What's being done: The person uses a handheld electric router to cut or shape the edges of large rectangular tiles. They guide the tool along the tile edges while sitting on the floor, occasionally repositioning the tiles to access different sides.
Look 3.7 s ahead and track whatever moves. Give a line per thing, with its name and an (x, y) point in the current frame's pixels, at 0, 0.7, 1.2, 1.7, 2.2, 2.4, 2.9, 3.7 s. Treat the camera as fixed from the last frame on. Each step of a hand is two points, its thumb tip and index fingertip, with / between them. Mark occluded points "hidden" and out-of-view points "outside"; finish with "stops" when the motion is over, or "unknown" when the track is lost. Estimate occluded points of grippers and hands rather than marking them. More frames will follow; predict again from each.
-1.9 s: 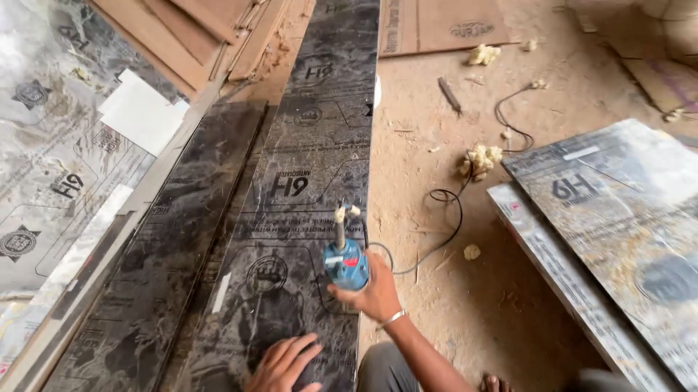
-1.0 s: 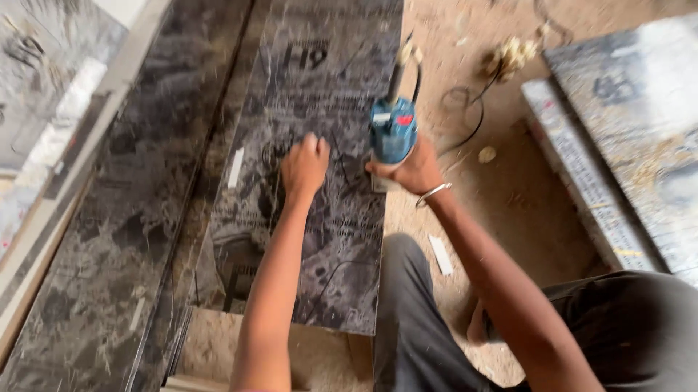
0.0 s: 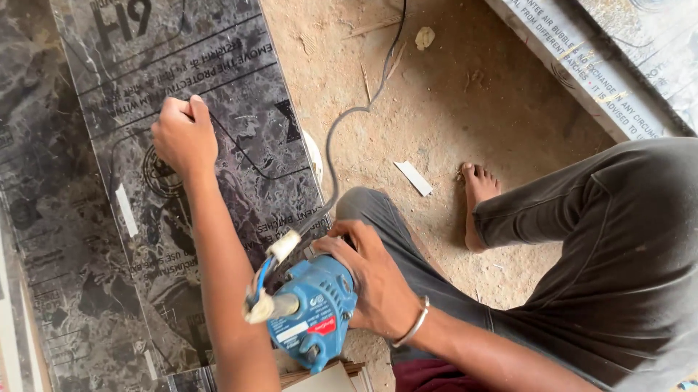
blue handheld electric router: (313, 305) (300, 277) (251, 200) (221, 172) (217, 151) (214, 142) (205, 120) (195, 82)
left hand: (193, 97)/(193, 117) (191, 93)/(192, 111) (185, 99)/(185, 110) (182, 102)/(185, 116) (182, 97)/(179, 107) (183, 96)/(177, 104) (183, 100)/(169, 103) (185, 97)/(172, 117)
right hand: (319, 319)/(318, 242) (310, 267)/(309, 209) (282, 222)/(289, 160) (268, 198)/(276, 135) (251, 178)/(266, 118) (245, 173)/(260, 109) (240, 159)/(254, 98) (225, 131)/(239, 57)

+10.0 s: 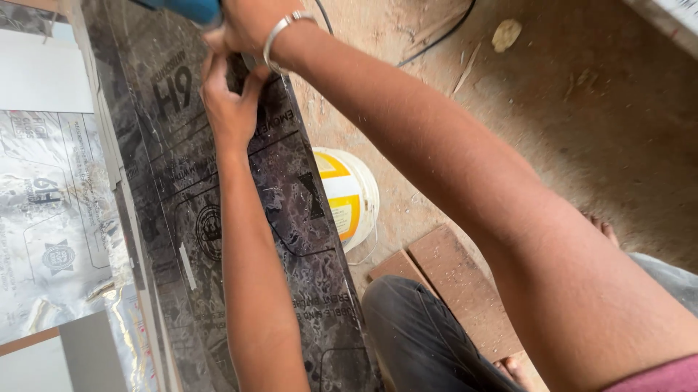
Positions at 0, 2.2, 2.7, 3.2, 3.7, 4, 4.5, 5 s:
blue handheld electric router: (191, 9) hidden hidden hidden outside outside outside outside
left hand: (270, 60)/(235, 30) (272, 108)/(237, 75) (271, 92)/(234, 58) (221, 54)/(215, 35) (216, 37)/(212, 17) (218, 29)/(219, 18) (250, 18)/(224, 4) (297, 35)/outside

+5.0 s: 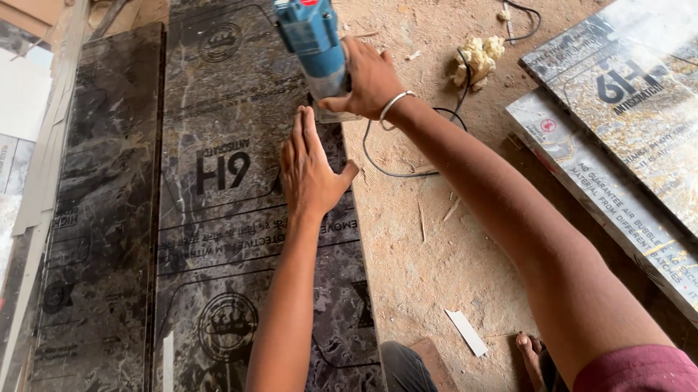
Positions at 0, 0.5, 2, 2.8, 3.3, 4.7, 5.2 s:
blue handheld electric router: (313, 38) (326, 38) (303, 94) (299, 57) (292, 38) (299, 14) (301, 4)
left hand: (354, 164)/(304, 107) (304, 130)/(292, 120) (280, 134)/(293, 132) (283, 128)/(293, 128) (284, 128)/(294, 126) (294, 128)/(300, 128) (296, 128)/(302, 129)
right hand: (322, 112)/(338, 52) (325, 107)/(335, 57) (319, 165)/(335, 99) (316, 128)/(331, 62) (309, 113)/(323, 53) (304, 89)/(327, 36) (302, 81)/(325, 27)

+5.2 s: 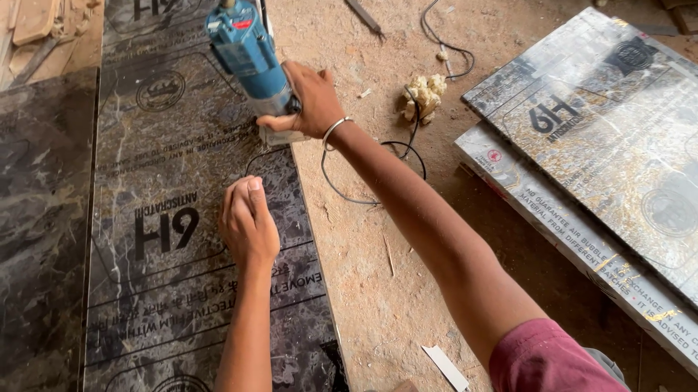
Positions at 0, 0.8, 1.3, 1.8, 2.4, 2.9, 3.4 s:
blue handheld electric router: (249, 57) (253, 68) (231, 59) (217, 59) (240, 92) (242, 93) (271, 178)
left hand: (251, 182)/(258, 179) (256, 184)/(258, 184) (251, 158)/(237, 142) (231, 130)/(210, 108) (241, 168)/(222, 147) (254, 155)/(211, 122) (217, 94)/(200, 75)
right hand: (255, 130)/(276, 77) (252, 121)/(270, 56) (241, 112)/(263, 43) (239, 112)/(260, 51) (264, 111)/(272, 70) (253, 101)/(262, 63) (267, 181)/(280, 134)

